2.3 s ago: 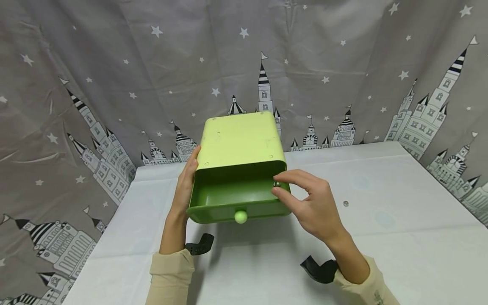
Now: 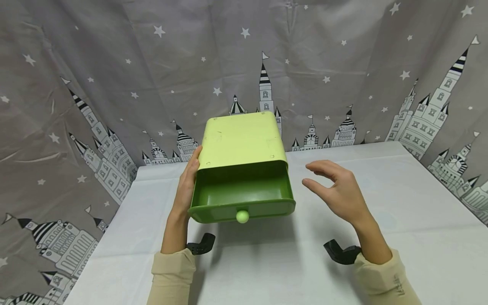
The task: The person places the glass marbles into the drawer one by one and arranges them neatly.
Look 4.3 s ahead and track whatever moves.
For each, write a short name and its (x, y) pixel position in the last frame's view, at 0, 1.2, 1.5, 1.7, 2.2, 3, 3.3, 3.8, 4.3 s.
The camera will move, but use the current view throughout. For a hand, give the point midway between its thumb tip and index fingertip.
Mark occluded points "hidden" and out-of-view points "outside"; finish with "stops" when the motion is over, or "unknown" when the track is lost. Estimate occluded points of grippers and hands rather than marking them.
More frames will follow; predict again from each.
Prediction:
right hand: (296, 174) (333, 178) (333, 180) (333, 185) (334, 199) stops

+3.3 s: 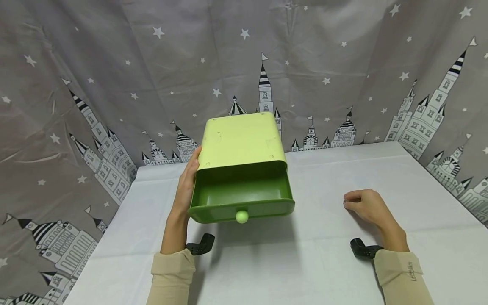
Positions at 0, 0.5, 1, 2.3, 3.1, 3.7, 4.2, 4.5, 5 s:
small clear glass marble: (345, 202) (345, 200) (345, 200) (329, 174) (291, 182) (278, 184) (274, 187) (279, 187) (279, 187)
right hand: (334, 202) (334, 201) (334, 201) (318, 174) (280, 184) (268, 188) (263, 189) (263, 188) (258, 187)

